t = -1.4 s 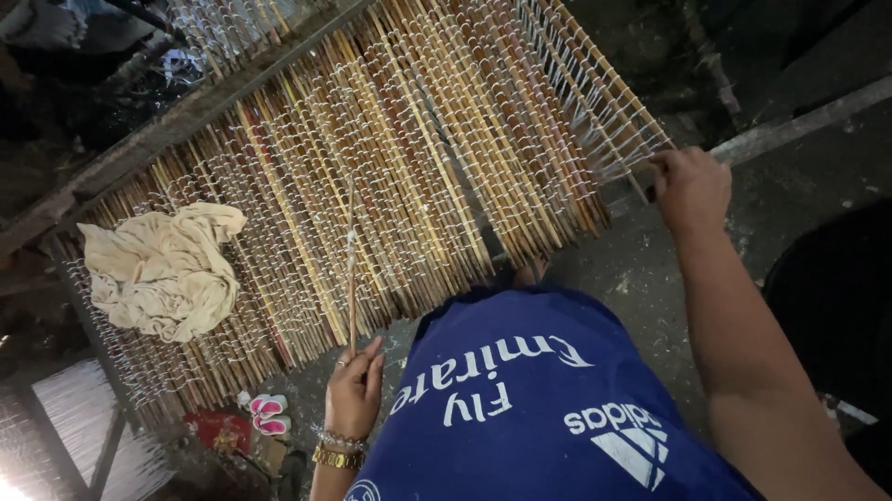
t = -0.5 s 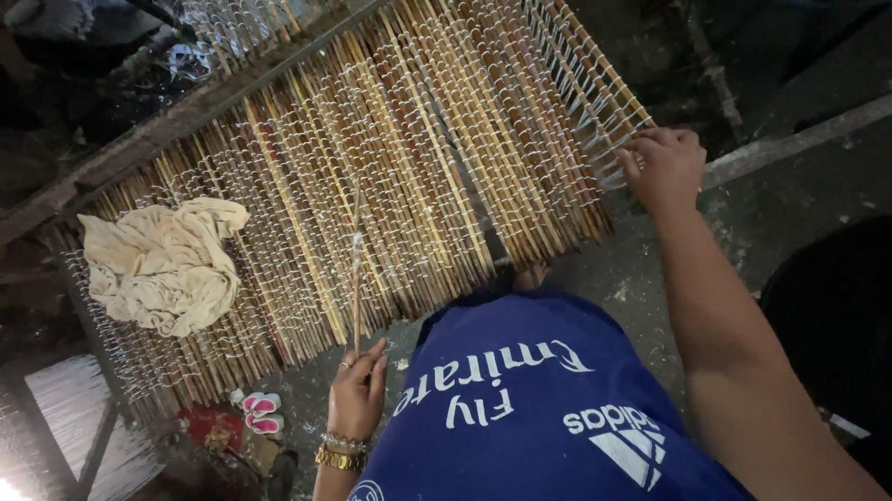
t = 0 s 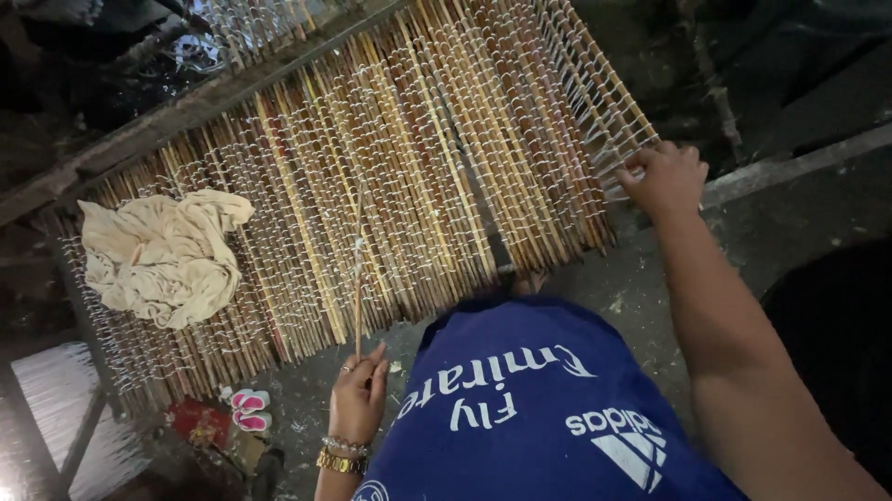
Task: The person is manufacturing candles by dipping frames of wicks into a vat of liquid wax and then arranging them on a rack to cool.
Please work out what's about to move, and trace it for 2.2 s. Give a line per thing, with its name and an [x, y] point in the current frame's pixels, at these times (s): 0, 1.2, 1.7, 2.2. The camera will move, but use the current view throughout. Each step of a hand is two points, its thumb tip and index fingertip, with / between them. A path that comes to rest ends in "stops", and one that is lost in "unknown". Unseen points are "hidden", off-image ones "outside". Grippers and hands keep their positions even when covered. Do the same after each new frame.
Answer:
wax-coated wooden stick: [358, 285] [367, 244] [284, 162] outside
three bamboo rods with hanging wicks: [596, 86] outside outside outside
left hand: [385, 366]/[385, 346] [374, 294]/[367, 256] [310, 240]/[337, 222] [391, 452]/[420, 434]
right hand: [618, 170]/[631, 167] outside outside outside

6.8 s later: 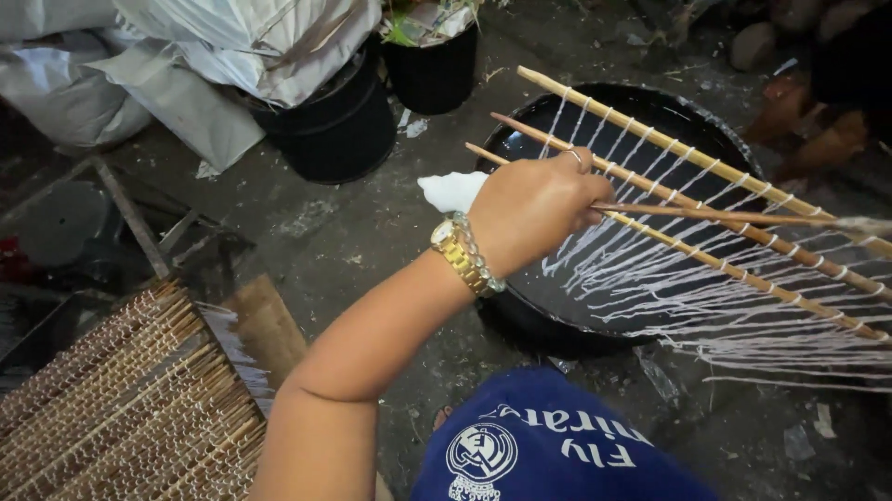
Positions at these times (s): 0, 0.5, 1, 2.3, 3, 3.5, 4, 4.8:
wax-coated wooden stick: [725, 216] [756, 248] [800, 248] [752, 345] outside [812, 305] [752, 315] outside
three bamboo rods with hanging wicks: hidden hidden [713, 231] [766, 62] [747, 78] [769, 39] [698, 41] [750, 24]
left hand: [590, 218]/[596, 207] [613, 228]/[612, 229] [638, 232]/[672, 202] [671, 322]/[687, 309] [819, 181]/outside [712, 277]/[728, 259] [681, 293]/[716, 258] [839, 171]/[882, 134]

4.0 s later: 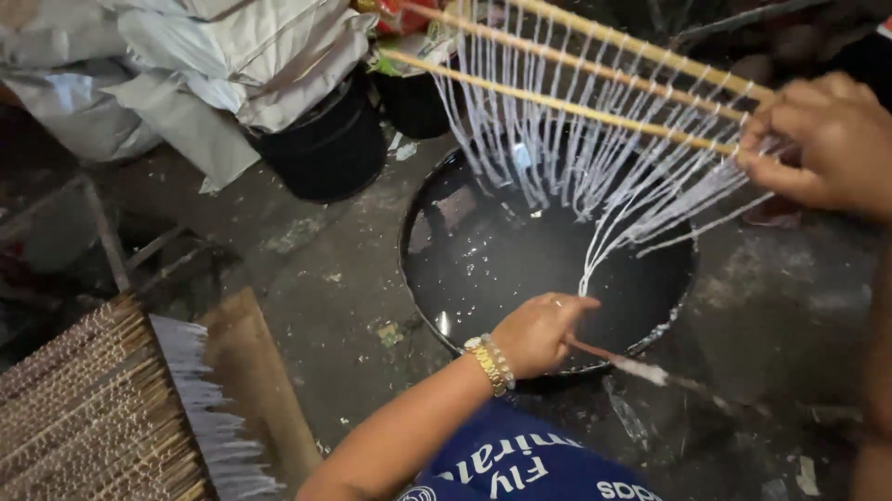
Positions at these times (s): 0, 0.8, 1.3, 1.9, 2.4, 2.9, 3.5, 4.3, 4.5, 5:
wax-coated wooden stick: [624, 363] [806, 284] [627, 302] [554, 121] [433, 209] [313, 306] [391, 287] [399, 268] [397, 262] [401, 256]
three bamboo rods with hanging wicks: [578, 90] [586, 83] [639, 79] [608, 158] [600, 175] [553, 172] [518, 235] [516, 225] stops
left hand: [562, 336]/[596, 303] [668, 228]/[699, 195] [572, 325]/[593, 328] [552, 184]/[555, 184] [461, 277]/[468, 265] [328, 360]/[358, 354] [365, 340]/[368, 319] [371, 317]/[376, 295] [372, 312]/[375, 291] [374, 308]/[377, 284]
right hand: [744, 167]/[751, 147] [787, 163]/[792, 141] [843, 155]/[866, 150] [796, 249]/[808, 239] [739, 235]/[750, 220] [658, 249]/[666, 245] [591, 302]/[597, 296] [603, 293]/[604, 279] stops

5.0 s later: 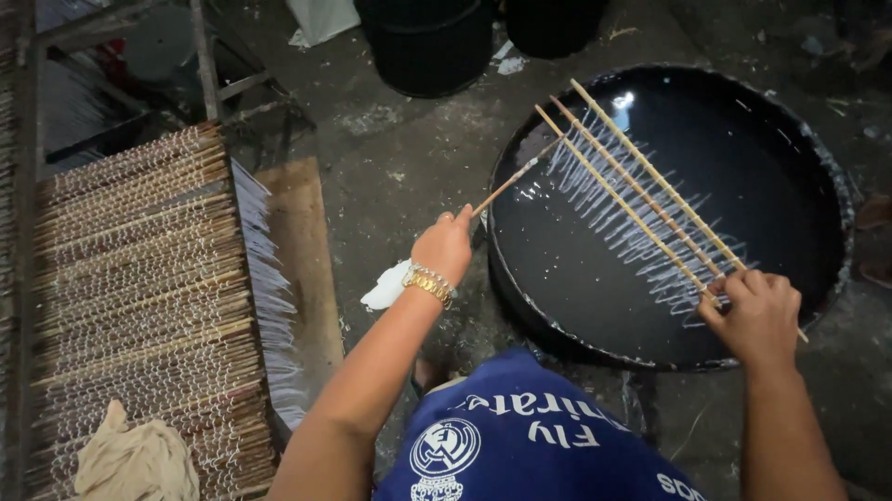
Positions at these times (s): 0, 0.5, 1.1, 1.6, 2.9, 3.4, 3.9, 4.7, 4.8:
wax-coated wooden stick: [505, 185] [498, 183] [417, 228] [427, 241] [416, 241] [567, 251] [726, 247] [682, 277] [659, 283]
three bamboo rods with hanging wicks: [641, 195] [638, 191] [631, 195] [630, 197] [637, 191] [715, 132] [802, 56] [879, 30] [891, 32]
left hand: [458, 231]/[467, 206] [461, 235]/[469, 212] [397, 288]/[399, 270] [406, 295]/[408, 279] [396, 308]/[400, 285] [500, 290]/[520, 275] [619, 278]/[642, 256] [605, 294]/[618, 288] [585, 294]/[599, 294]
right hand: [709, 298]/[718, 290] [704, 292]/[714, 286] [691, 293]/[699, 285] [684, 295]/[691, 286] [681, 283]/[687, 279] [836, 247]/[850, 236] outside outside outside

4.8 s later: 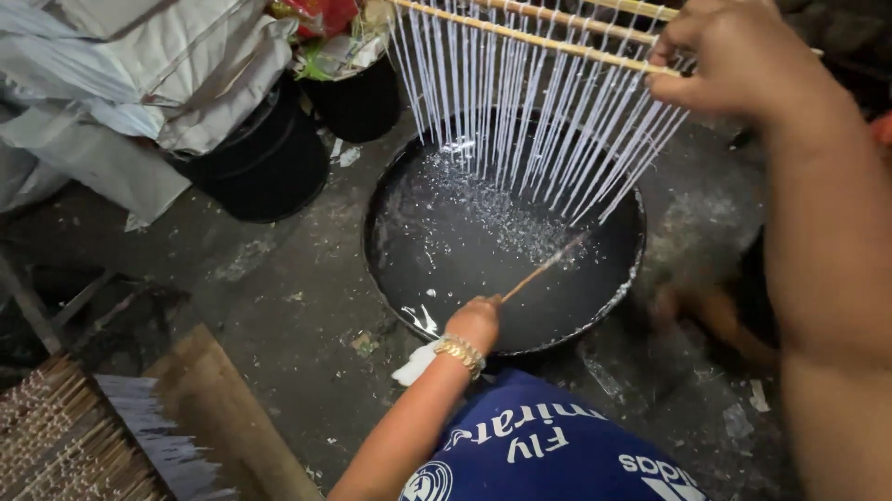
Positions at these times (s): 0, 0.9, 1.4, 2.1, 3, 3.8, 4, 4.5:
wax-coated wooden stick: [532, 274] [566, 161] [572, 151] [537, 204] [563, 203] [548, 260] [521, 289] [485, 181]
three bamboo rods with hanging wicks: [537, 58] [548, 68] [541, 64] [541, 58] [550, 62] [551, 63] [553, 65] [557, 67]
left hand: [486, 315]/[498, 308] [499, 210]/[505, 201] [514, 191]/[513, 199] [465, 283]/[469, 246] [506, 275]/[510, 241] [504, 303]/[507, 286] [470, 324]/[485, 319] [452, 259]/[450, 230]
right hand: [658, 87]/[660, 66] [686, 96]/[677, 77] [668, 101]/[665, 79] [671, 84]/[669, 69] [677, 75]/[681, 74] [688, 70]/[696, 55] unknown

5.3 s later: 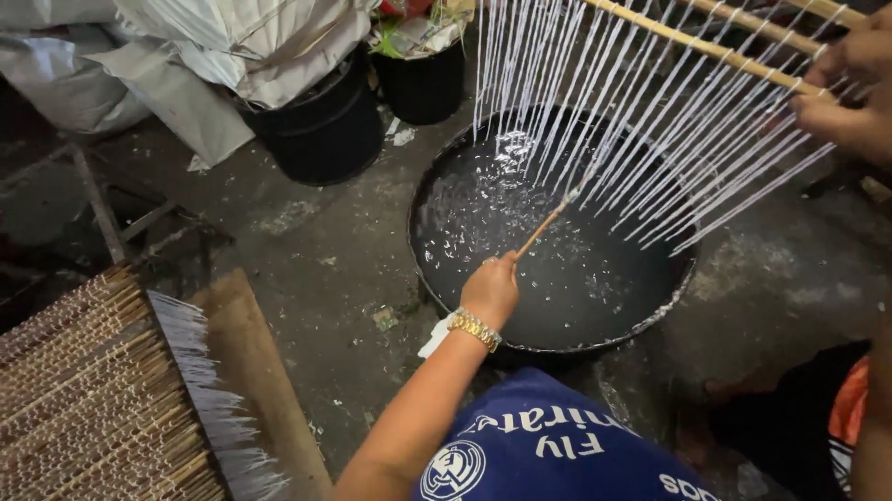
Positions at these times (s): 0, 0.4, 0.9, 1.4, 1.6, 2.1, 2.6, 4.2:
wax-coated wooden stick: [546, 223] [505, 269] [538, 236] [638, 217] [629, 230] [588, 270] [482, 226] [557, 245]
three bamboo rods with hanging wicks: [669, 63] [664, 55] [658, 66] [642, 65] [640, 63] [634, 56] [639, 65] hidden
left hand: [510, 266]/[515, 254] [468, 299]/[474, 305] [479, 290]/[494, 272] [569, 269]/[580, 243] [573, 272]/[581, 250] [539, 302]/[545, 304] [433, 288]/[448, 269] [493, 301]/[503, 277]
right hand: [799, 101]/[821, 84] [805, 96]/[829, 89] [788, 117]/[821, 88] [782, 114]/[789, 94] [778, 113]/[784, 95] [778, 87]/[786, 70] [771, 112]/[792, 85] unknown

